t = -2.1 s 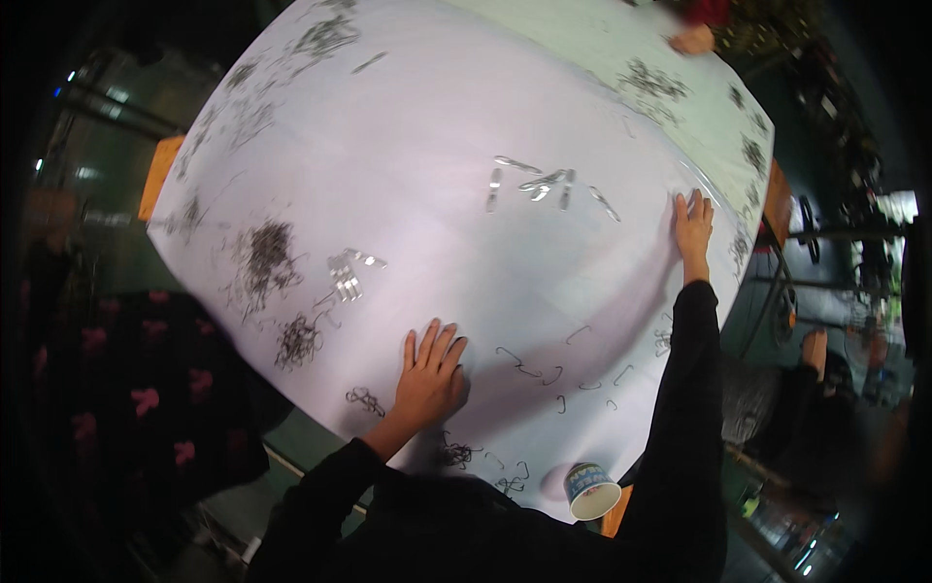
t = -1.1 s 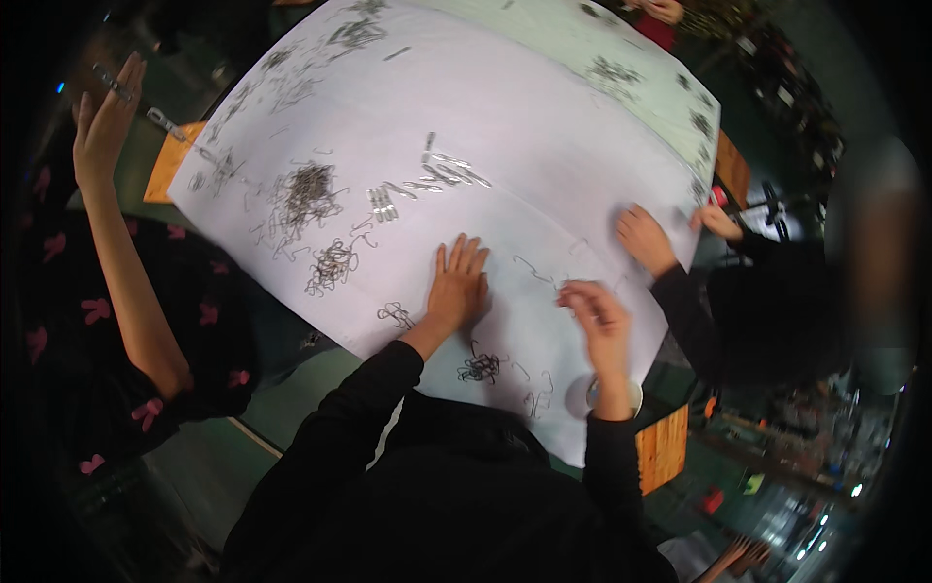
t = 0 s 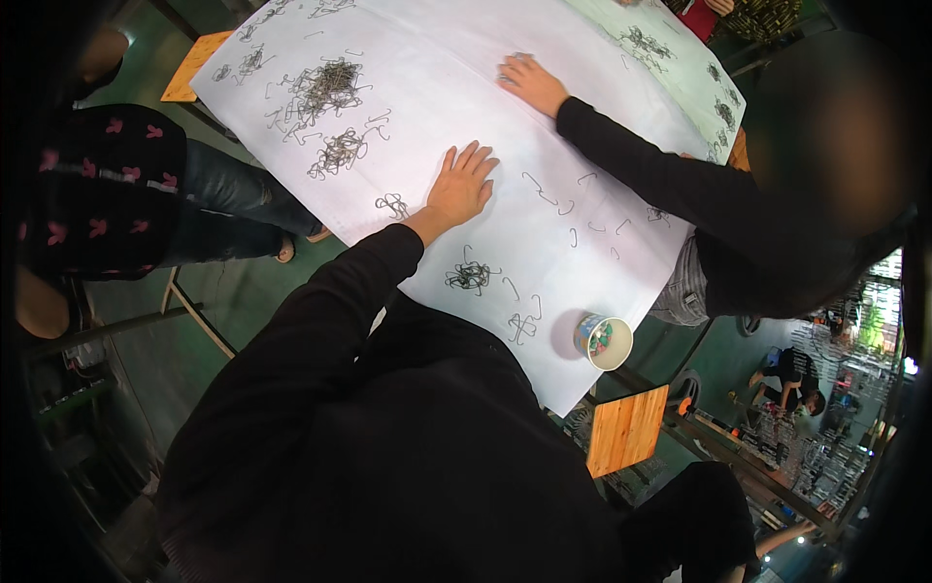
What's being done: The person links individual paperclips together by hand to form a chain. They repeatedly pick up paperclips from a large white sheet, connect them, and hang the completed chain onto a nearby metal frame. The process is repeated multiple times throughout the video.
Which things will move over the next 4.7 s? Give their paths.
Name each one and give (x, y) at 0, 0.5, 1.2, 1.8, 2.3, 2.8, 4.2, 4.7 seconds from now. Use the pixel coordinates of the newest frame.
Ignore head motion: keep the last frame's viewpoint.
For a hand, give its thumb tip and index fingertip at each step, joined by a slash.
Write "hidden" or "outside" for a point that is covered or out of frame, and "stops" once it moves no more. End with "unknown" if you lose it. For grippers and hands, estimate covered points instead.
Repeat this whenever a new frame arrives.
right hand: (519, 88)/(504, 78) (650, 195)/(646, 178) outside outside outside outside (702, 419)/(706, 385) (619, 375)/(620, 369)

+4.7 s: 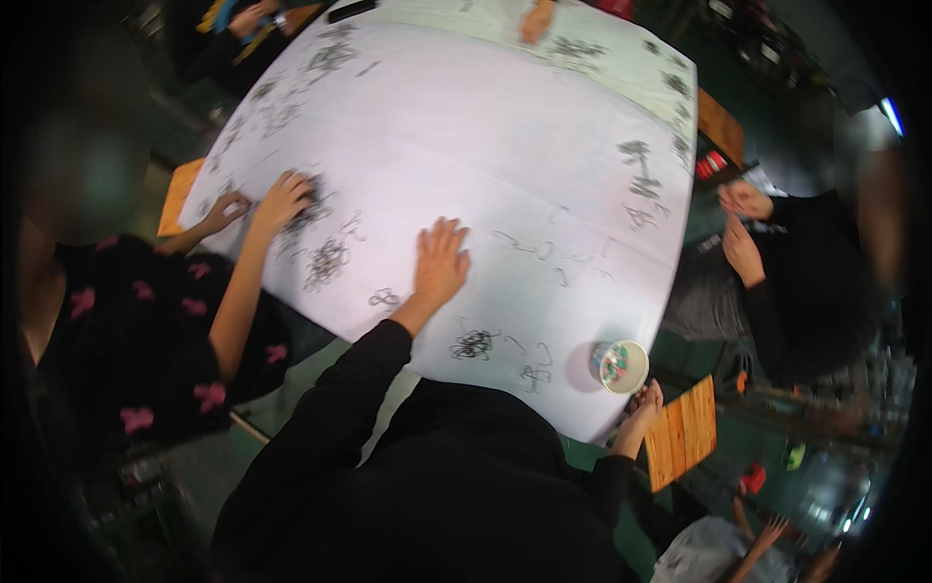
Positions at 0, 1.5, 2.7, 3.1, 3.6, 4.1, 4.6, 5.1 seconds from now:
small bunch of wire hooks: (524, 245) (524, 245) (524, 245) (557, 286) (549, 290) (556, 289) hidden hidden
a few loose wire hooks: hidden (606, 296) (613, 246) stops
left hand: (466, 254)/(466, 229) (550, 258)/(559, 244) (549, 262)/(553, 259) (541, 284)/(546, 277) (533, 294)/(537, 287) (545, 298)/(547, 289) (482, 322)/(484, 313) (456, 339)/(463, 315)
right hand: (653, 387)/(652, 380) (648, 371)/(644, 368) (608, 256)/(614, 255) (585, 266)/(588, 263) (566, 294)/(570, 291) (578, 285)/(583, 285) (514, 341)/(519, 339) (517, 347)/(525, 342)

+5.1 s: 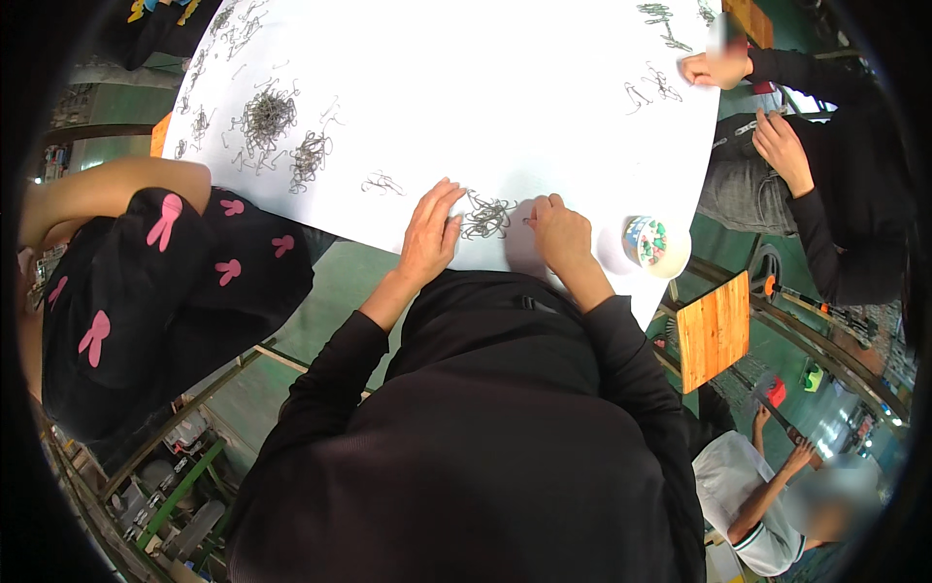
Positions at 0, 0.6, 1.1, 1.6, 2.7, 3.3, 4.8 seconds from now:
dense clump of wire hooks: (486, 217) (506, 210) (483, 217) (482, 217) (487, 225) (479, 220) hidden
loose pile of wire hooks: (309, 157) (309, 157) (309, 157) (315, 151) (312, 128) (299, 124) (299, 124)
left hand: (461, 219)/(465, 190) (511, 222)/(513, 174) (416, 212)/(381, 177) (354, 157)/(294, 172) (270, 126)/(253, 133) (332, 156)/(318, 146) (449, 168)/(482, 170)
right hand: (534, 223)/(543, 216) (539, 193)/(547, 158) (483, 235)/(487, 186) (470, 226)/(476, 183) (535, 143)/(545, 111) (467, 244)/(481, 187) (429, 182)/(431, 174)

